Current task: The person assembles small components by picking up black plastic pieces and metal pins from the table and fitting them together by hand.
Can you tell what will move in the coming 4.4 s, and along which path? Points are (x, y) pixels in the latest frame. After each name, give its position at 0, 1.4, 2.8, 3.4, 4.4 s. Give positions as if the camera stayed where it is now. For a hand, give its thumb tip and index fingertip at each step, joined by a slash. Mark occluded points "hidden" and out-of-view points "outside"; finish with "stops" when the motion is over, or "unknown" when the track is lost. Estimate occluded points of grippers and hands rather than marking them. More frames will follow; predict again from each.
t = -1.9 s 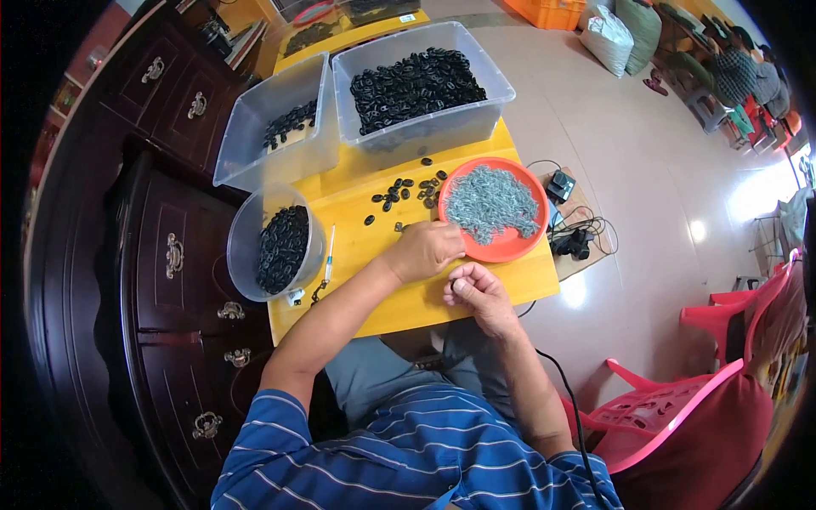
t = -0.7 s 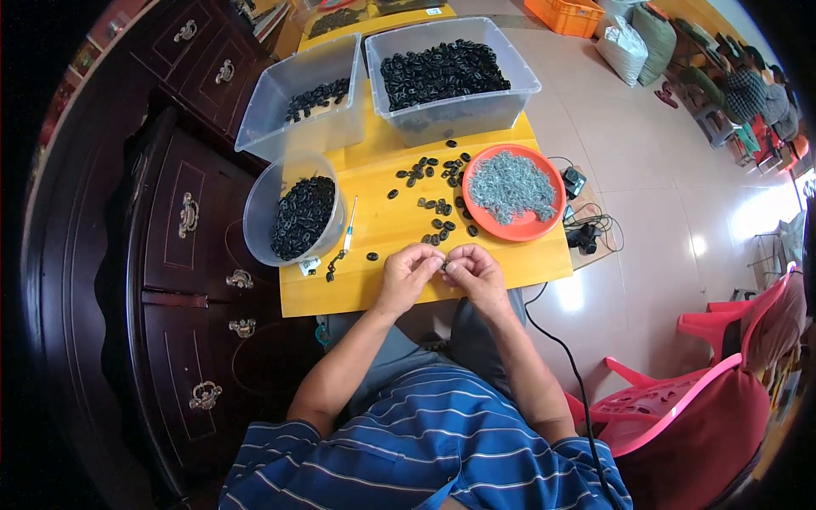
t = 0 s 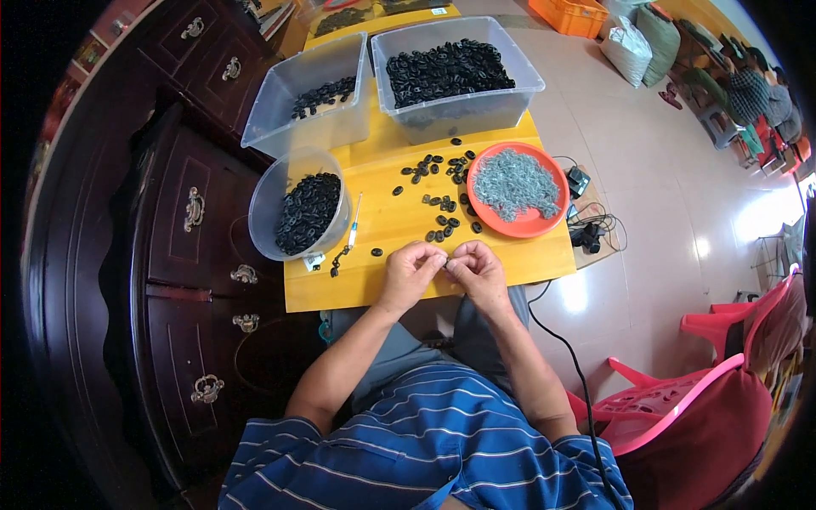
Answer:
black oval plastic cover piece: (430, 236) (428, 239) (435, 259) stops
left hand: (441, 259)/(443, 258) (429, 247)/(427, 236) (432, 269)/(440, 251) stops

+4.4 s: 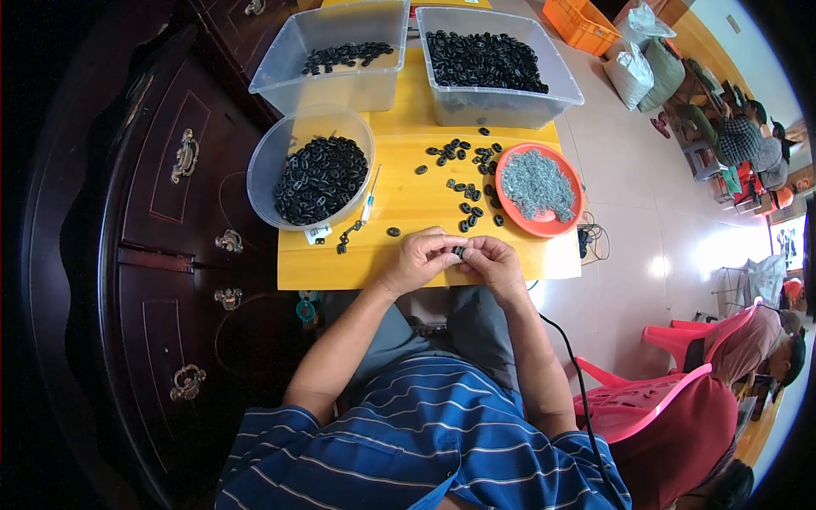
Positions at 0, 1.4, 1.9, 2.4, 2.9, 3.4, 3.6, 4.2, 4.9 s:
left hand: (456, 258)/(466, 242) (452, 253)/(449, 238) stops

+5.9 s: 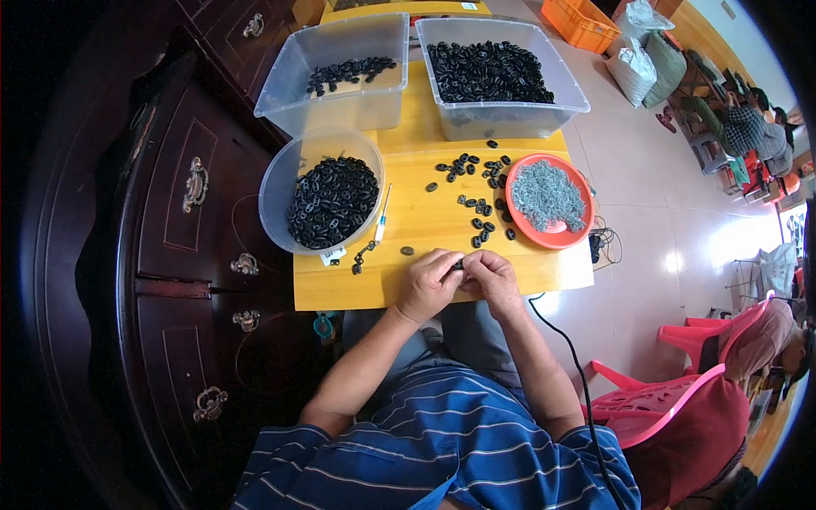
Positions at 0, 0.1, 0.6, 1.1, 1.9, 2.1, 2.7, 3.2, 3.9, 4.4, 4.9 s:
right hand: (468, 258)/(464, 267) (468, 259)/(464, 267) (471, 256)/(467, 262) (473, 257)/(472, 252) (453, 260)/(453, 257) (453, 259)/(454, 257) (452, 255)/(454, 253) (460, 251)/(463, 249) (478, 244)/(481, 239) (433, 121)/(431, 93) (480, 196)/(483, 187)

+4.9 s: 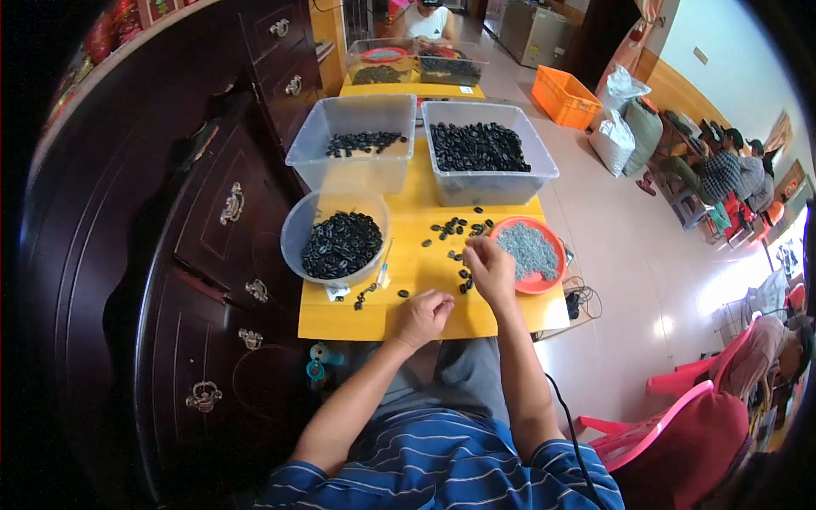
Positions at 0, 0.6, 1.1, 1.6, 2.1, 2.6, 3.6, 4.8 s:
right hand: (468, 249)/(470, 242) (475, 254)/(478, 254) (470, 261)/(471, 259) (465, 265)/(472, 262) (464, 262)/(474, 262) (451, 281)/(448, 283) (508, 269)/(511, 267) (511, 268)/(517, 268)

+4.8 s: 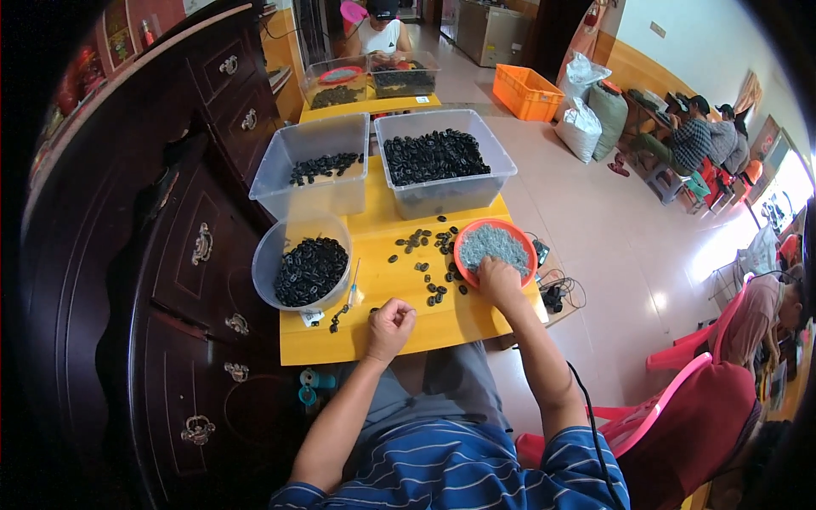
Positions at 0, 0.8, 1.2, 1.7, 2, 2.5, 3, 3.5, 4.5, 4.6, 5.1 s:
right hand: (481, 270)/(488, 270) (485, 270)/(489, 270) (485, 269)/(487, 265) (484, 270)/(484, 265) (480, 276)/(478, 270) (423, 313)/(425, 304) (415, 314)/(414, 320) (419, 310)/(420, 313) (421, 310)/(422, 318) (421, 310)/(422, 316) (470, 278)/(471, 277)

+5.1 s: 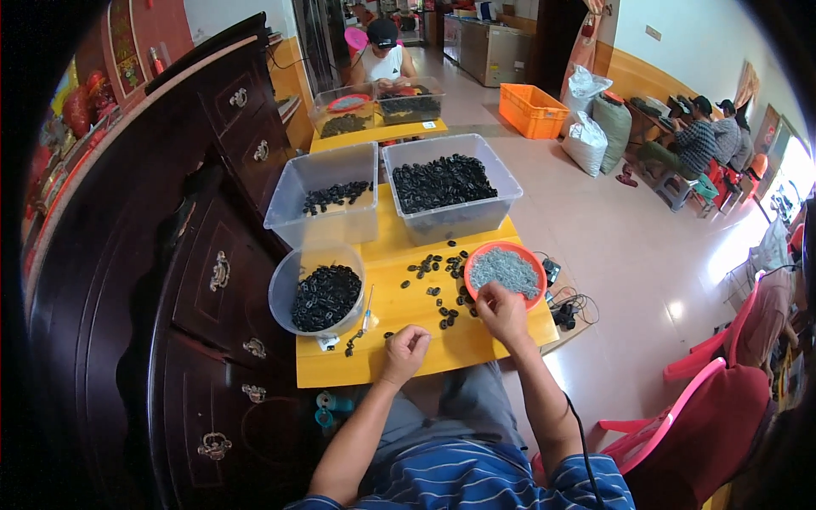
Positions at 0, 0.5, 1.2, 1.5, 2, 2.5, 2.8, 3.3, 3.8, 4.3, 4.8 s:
left hand: (427, 335)/(427, 338) (425, 336)/(424, 337) (430, 338)/(430, 337) (432, 339)/(429, 335) (431, 340)/(431, 333) (437, 343)/(439, 342) (455, 361)/(455, 356) (430, 350)/(432, 344) stops
right hand: (481, 299)/(483, 298) (469, 317)/(471, 314) (436, 335)/(438, 342) (437, 334)/(439, 342) (441, 332)/(443, 338) (452, 323)/(447, 326) (452, 324)/(447, 325) (451, 325)/(448, 331) (441, 337)/(443, 343) (440, 341)/(443, 345) (439, 343)/(441, 347)

